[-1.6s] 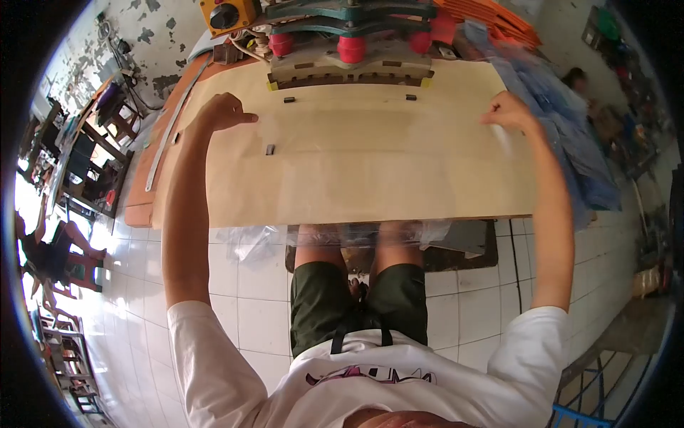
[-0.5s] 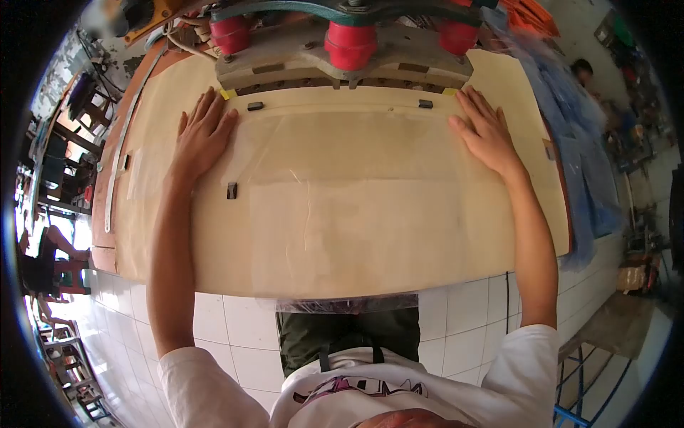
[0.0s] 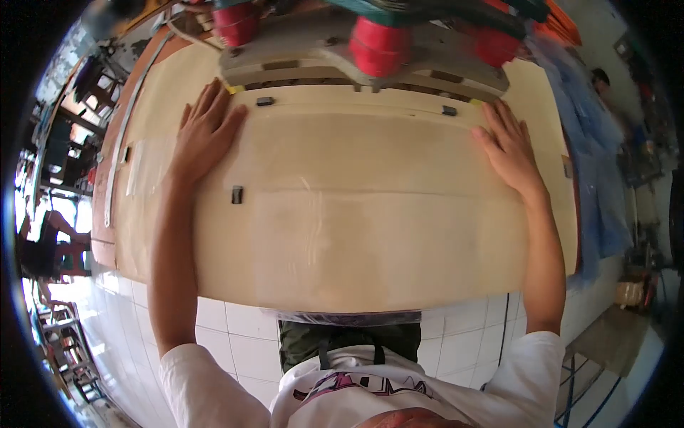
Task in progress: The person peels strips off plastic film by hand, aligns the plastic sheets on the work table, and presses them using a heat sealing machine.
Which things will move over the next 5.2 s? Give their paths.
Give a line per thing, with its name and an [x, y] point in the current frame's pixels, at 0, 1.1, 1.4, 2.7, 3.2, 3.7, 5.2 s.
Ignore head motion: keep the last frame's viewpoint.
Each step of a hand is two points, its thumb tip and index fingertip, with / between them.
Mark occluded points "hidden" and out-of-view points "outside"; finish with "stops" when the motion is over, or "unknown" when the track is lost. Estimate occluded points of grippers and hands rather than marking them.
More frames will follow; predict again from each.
clear plastic sheet: [358, 209] [363, 199] [363, 199] [363, 199] [363, 199] [374, 211] [389, 222]
left hand: [240, 109]/[223, 85] [194, 127]/[192, 118] unknown
right hand: [477, 131]/[487, 100] [479, 120]/[484, 96] [477, 121]/[485, 98] [481, 118]/[487, 98] [541, 120]/[537, 114] [563, 159]/[567, 162] [547, 220]/[565, 156]

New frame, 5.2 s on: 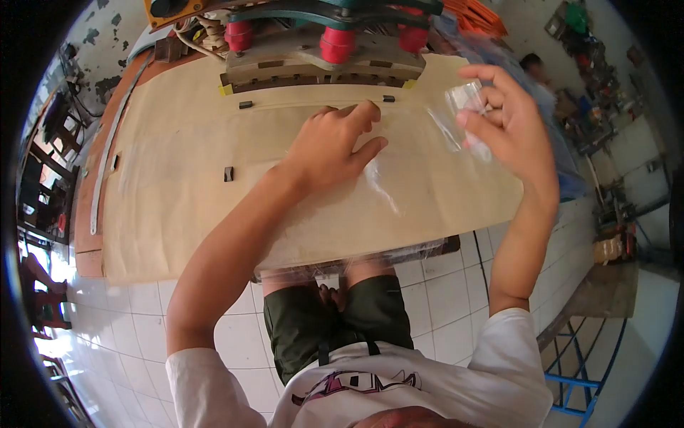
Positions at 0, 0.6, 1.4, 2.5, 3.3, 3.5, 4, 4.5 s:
clear plastic sheet: [358, 190] [337, 198] [327, 207] [291, 223] [414, 146] [387, 110] [351, 115] [344, 121]
left hand: [375, 145]/[373, 125] [369, 148]/[382, 113] [361, 172]/[365, 162] [360, 158]/[365, 150] outside outside [324, 0]/outside outside
right hand: [466, 119]/[463, 78] [519, 234]/[530, 128] [465, 120]/[463, 80] [431, 143]/[437, 137] outside outside/[444, 0] outside [375, 2]/[373, 2]

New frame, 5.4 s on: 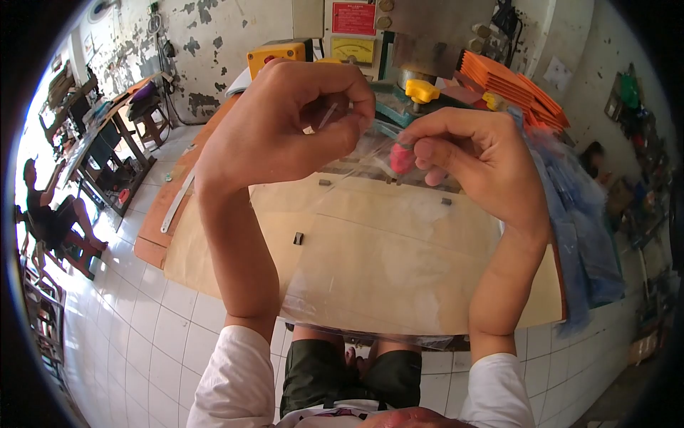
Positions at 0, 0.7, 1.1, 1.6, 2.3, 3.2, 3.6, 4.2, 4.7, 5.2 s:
clear plastic sheet: [379, 241] [384, 249] [384, 250] [383, 251] [386, 250] [385, 252] [384, 252] [395, 228] [397, 222] [396, 237]
left hand: [346, 125]/[351, 120] [368, 166]/[365, 131] [370, 170]/[371, 131] [363, 166]/[359, 140] [340, 148]/[373, 134] [360, 128]/[363, 122] [372, 147]/[368, 139] [344, 111]/[332, 114] [340, 118]/[340, 112] [391, 156]/[392, 136]
right hand: [418, 146]/[405, 139] [413, 150]/[403, 142] [414, 149]/[405, 142] [413, 151]/[405, 144] [423, 150]/[413, 147] [423, 153]/[415, 149] [411, 148]/[405, 146] [477, 137]/[474, 133] [465, 137]/[462, 134] [431, 150]/[431, 142]

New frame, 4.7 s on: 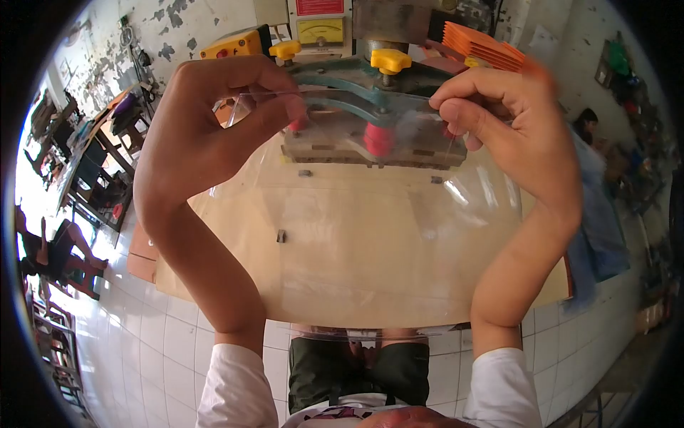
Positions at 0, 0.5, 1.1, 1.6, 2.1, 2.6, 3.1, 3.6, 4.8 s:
clear plastic sheet: [369, 219] [369, 237] [376, 236] [368, 252] [377, 248] [382, 252] [377, 243] [368, 238] [362, 245]
left hand: [286, 104]/[287, 97] [354, 140]/[352, 116] [331, 139]/[325, 123] [377, 169]/[364, 152] [331, 164]/[325, 150] [394, 159]/[388, 146] [391, 143]/[394, 135] [379, 148]/[381, 137] [378, 150]/[384, 139]
right hand: [444, 107]/[441, 105] [403, 127]/[403, 117] [468, 136]/[462, 127] [405, 151]/[409, 140] [479, 136]/[472, 131] [449, 136]/[439, 136] [438, 138]/[427, 141] [419, 150]/[418, 149] [435, 106]/[432, 117]

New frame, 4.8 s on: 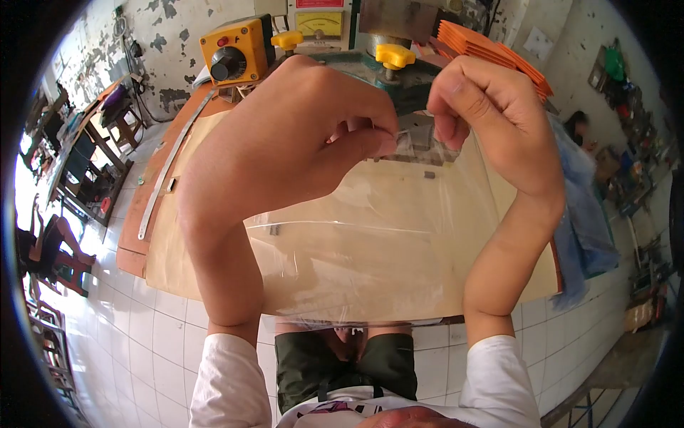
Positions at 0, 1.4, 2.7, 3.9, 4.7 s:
clear plastic sheet: [363, 233] [370, 238] [372, 240] [367, 233] [378, 238]
left hand: [382, 138]/[388, 128] [388, 145]/[394, 137] [389, 152]/[390, 143] [388, 142]/[385, 133] [416, 157]/[400, 140]
right hand: [439, 98]/[435, 109] [421, 136]/[418, 123] [453, 84]/[422, 68] [420, 150]/[422, 138] [426, 129]/[429, 124]

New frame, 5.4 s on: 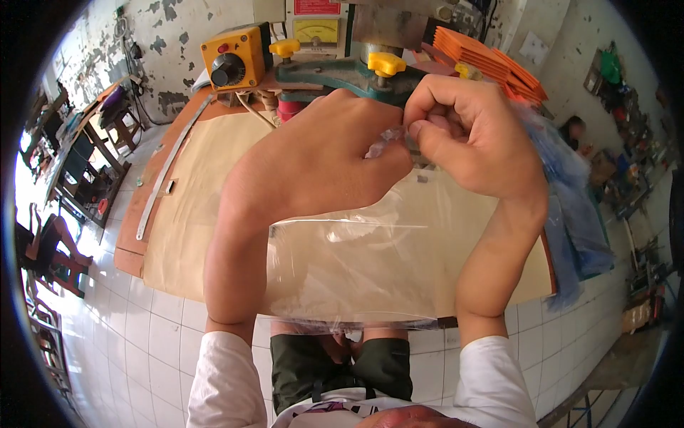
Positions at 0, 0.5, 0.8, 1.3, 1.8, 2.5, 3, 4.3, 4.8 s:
clear plastic sheet: [363, 233] [360, 234] [356, 231] [356, 229] [390, 217] [371, 220] [374, 220] [387, 226] [388, 225]
left hand: [397, 149]/[387, 140] [409, 171]/[397, 142] [382, 136]/[379, 127] [387, 131]/[385, 124] outside/[320, 283] [353, 158]/[336, 133] [350, 118]/[350, 109] [379, 113]/[402, 105] [373, 121]/[397, 114]
right hand: [418, 131]/[418, 133] [421, 127]/[428, 128] [428, 128]/[428, 124] [416, 125]/[418, 122] [430, 118]/[435, 115] [440, 116]/[444, 113] [460, 106]/[460, 107] [426, 128]/[426, 124] [427, 131]/[426, 124]

